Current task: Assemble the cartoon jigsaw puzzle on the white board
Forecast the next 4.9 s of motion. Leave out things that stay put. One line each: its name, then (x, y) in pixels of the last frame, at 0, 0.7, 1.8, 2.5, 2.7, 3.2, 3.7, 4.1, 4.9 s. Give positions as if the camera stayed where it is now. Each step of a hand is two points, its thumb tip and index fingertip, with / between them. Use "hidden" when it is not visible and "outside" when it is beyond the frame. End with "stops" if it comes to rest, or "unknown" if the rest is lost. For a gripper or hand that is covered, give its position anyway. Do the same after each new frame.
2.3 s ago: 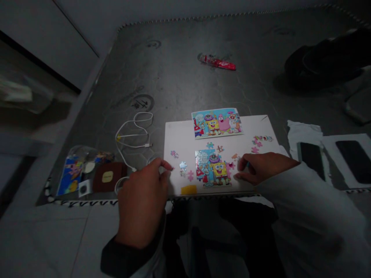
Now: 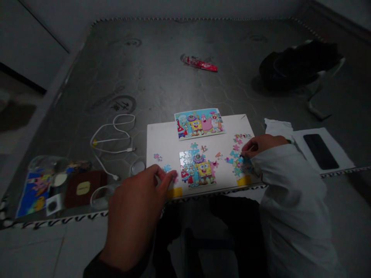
partly assembled cartoon jigsaw section: (197, 168) (197, 168) (197, 168) (192, 167) (192, 167) (192, 167) (192, 168) (192, 168) (190, 174)
left hand: (171, 174)/(162, 186) (170, 173)/(161, 186) (181, 173)/(176, 173) (183, 182)/(182, 187) (183, 182)/(181, 190) (183, 183)/(180, 191) (184, 182)/(178, 190) (188, 181)/(180, 189) (174, 175)/(166, 186)

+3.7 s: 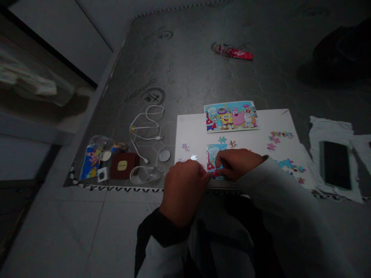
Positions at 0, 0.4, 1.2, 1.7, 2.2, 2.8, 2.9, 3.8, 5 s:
left hand: (208, 174)/(202, 181) (213, 174)/(204, 180) (200, 166)/(192, 174) (208, 178)/(195, 182) (208, 179)/(195, 183) (211, 171)/(199, 181) (211, 171)/(198, 182) (206, 160)/(199, 174) (207, 162)/(200, 173)
right hand: (219, 171)/(219, 167) (219, 171)/(219, 167) (218, 176)/(218, 171) (241, 168)/(245, 165) (259, 165)/(264, 161) (280, 160)/(288, 157) (282, 157)/(291, 155) (285, 139)/(287, 138) (290, 163)/(301, 161)

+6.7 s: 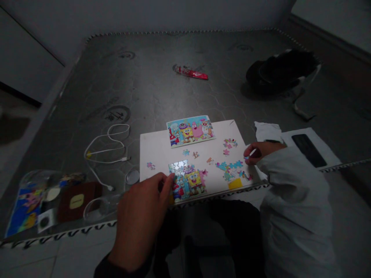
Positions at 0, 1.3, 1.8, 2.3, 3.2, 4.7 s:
pink jigsaw piece: (226, 153) (226, 153) (226, 153) (226, 153) (228, 152) (201, 167)
left hand: (173, 177)/(168, 191) (172, 178)/(167, 192) (173, 177)/(168, 190) (173, 177)/(168, 190) (171, 177)/(167, 192) (192, 181)/(183, 182)
right hand: (247, 162)/(248, 158) (223, 168)/(228, 166) (228, 170)/(229, 162) (228, 168)/(231, 162) (230, 156)/(232, 150) (206, 165)/(198, 163)

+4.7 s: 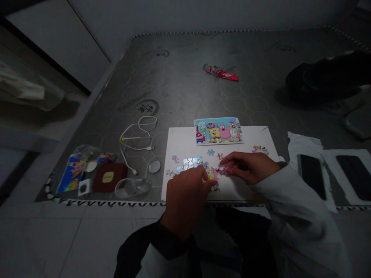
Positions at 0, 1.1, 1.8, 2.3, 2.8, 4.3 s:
pink jigsaw piece: (225, 170) (219, 175) (218, 175) (220, 174) (221, 174) (216, 174)
left hand: (213, 182)/(204, 181) (214, 181)/(209, 182) stops
right hand: (230, 169)/(221, 165) (228, 176)/(223, 176) (227, 175)/(222, 176) (225, 175)/(228, 172) (227, 173)/(232, 171) (226, 184)/(227, 183)

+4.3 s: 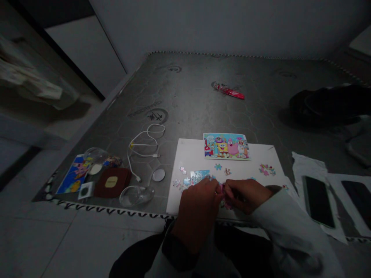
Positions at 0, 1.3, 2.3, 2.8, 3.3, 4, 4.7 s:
pink jigsaw piece: (223, 190) (229, 191) (228, 198) (231, 201) (230, 201) (239, 202) (238, 203)
left hand: (222, 195)/(218, 196) (221, 196)/(218, 195) (220, 195)/(217, 195) (221, 196)/(217, 195) (221, 200)/(218, 196) (207, 195)/(204, 193) (185, 174)/(183, 167)
right hand: (232, 201)/(234, 200) (235, 194)/(230, 189) (235, 201)/(233, 201) (234, 201)/(236, 199) (236, 202)/(231, 199) (241, 199)/(243, 196) (240, 192)/(248, 193)

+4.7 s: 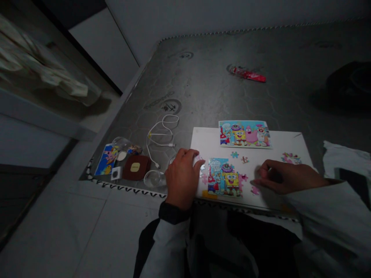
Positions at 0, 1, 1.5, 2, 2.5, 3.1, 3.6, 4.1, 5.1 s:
pink and lilac jigsaw piece: hidden (236, 164) (242, 171) stops
left hand: (201, 161)/(198, 155) (232, 167)/(233, 160) (244, 180)/(235, 175) (242, 181)/(234, 176) (242, 180)/(234, 176) (231, 174)/(230, 176) (232, 174)/(231, 175) (229, 173)/(228, 175) (226, 173)/(224, 173)
right hand: (257, 180)/(266, 182) (239, 170)/(237, 163) (245, 169)/(241, 166) (245, 170)/(244, 167) (245, 170)/(245, 167) (247, 173)/(247, 172) (247, 171)/(245, 170) (293, 158)/(296, 161) (295, 164)/(301, 167)

